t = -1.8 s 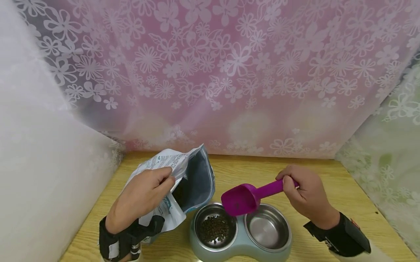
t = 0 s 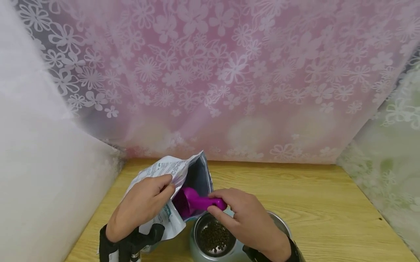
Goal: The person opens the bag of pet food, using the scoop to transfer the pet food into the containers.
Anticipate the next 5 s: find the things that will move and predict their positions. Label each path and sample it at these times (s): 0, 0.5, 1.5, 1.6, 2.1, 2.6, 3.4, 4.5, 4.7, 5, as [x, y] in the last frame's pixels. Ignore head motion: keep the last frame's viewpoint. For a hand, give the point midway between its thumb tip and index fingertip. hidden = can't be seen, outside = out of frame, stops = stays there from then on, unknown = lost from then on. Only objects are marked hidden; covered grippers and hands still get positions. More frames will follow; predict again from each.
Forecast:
right hand: [210, 204] [200, 209] [202, 205] [202, 204] [203, 203] [205, 201] [204, 202] [204, 200] [204, 199] [203, 197]

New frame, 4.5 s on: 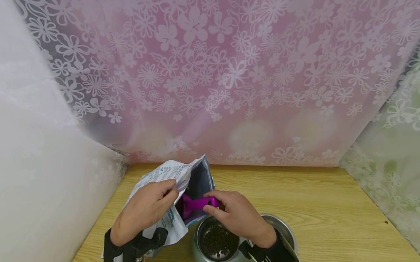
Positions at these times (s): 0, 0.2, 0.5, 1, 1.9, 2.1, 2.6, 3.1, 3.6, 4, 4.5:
magenta plastic scoop: [195, 205] [196, 204] [196, 203] [196, 203] [202, 197] [208, 195] [214, 192] [219, 193] [224, 193] stops
right hand: [206, 204] [205, 203] [204, 200] [209, 196] [233, 177] [243, 174] [253, 168] [259, 168] [267, 165] stops

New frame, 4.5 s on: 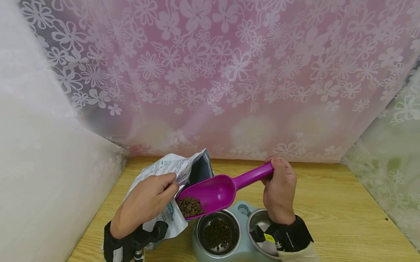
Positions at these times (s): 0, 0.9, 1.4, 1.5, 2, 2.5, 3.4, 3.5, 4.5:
magenta plastic scoop: [227, 188] [230, 182] [253, 190] [265, 194] [307, 214] [308, 221] [309, 217] [309, 217] [306, 213]
right hand: [272, 159] [272, 157] [297, 163] [309, 166] [356, 188] [353, 194] [352, 189] [352, 189] [346, 187]

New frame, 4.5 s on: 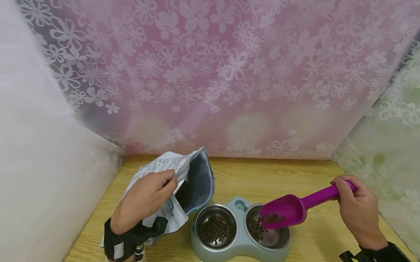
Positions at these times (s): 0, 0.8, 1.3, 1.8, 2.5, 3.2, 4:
magenta plastic scoop: [300, 206] [304, 203] [276, 173] [198, 192] [189, 199] [191, 194] [195, 193]
white pet food bag: [175, 189] [174, 190] [174, 190] [165, 191] [173, 193] stops
left hand: [174, 184] [174, 186] [171, 184] [161, 185] [174, 192] [170, 188] [167, 187]
right hand: [337, 180] [347, 183] [330, 154] [231, 178] [194, 196] [206, 179] [224, 166]

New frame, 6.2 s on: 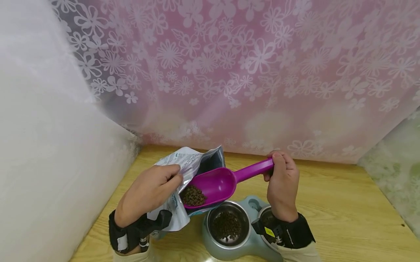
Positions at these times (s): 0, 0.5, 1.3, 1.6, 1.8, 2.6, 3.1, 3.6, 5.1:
magenta plastic scoop: [228, 182] [228, 182] [229, 184] [228, 186] [229, 185] [234, 184] [251, 181] [284, 187] [323, 210]
right hand: [274, 155] [275, 154] [274, 155] [273, 155] [274, 155] [279, 153] [296, 149] [329, 152] [354, 199]

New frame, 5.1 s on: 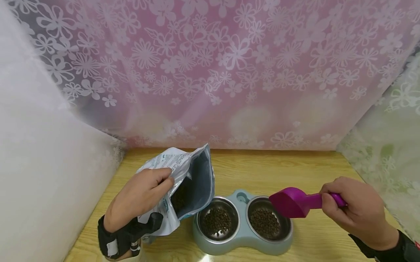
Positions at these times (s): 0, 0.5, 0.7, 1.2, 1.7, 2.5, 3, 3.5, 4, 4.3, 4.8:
magenta plastic scoop: [303, 202] [282, 179] [244, 168] [223, 178] [188, 197] [191, 194] [207, 186] [214, 180] [217, 180] [219, 180] [223, 181]
right hand: [331, 189] [329, 148] [297, 143] [267, 158] [199, 190] [211, 176] [243, 159] [258, 152] [261, 151] [264, 151] [267, 150]

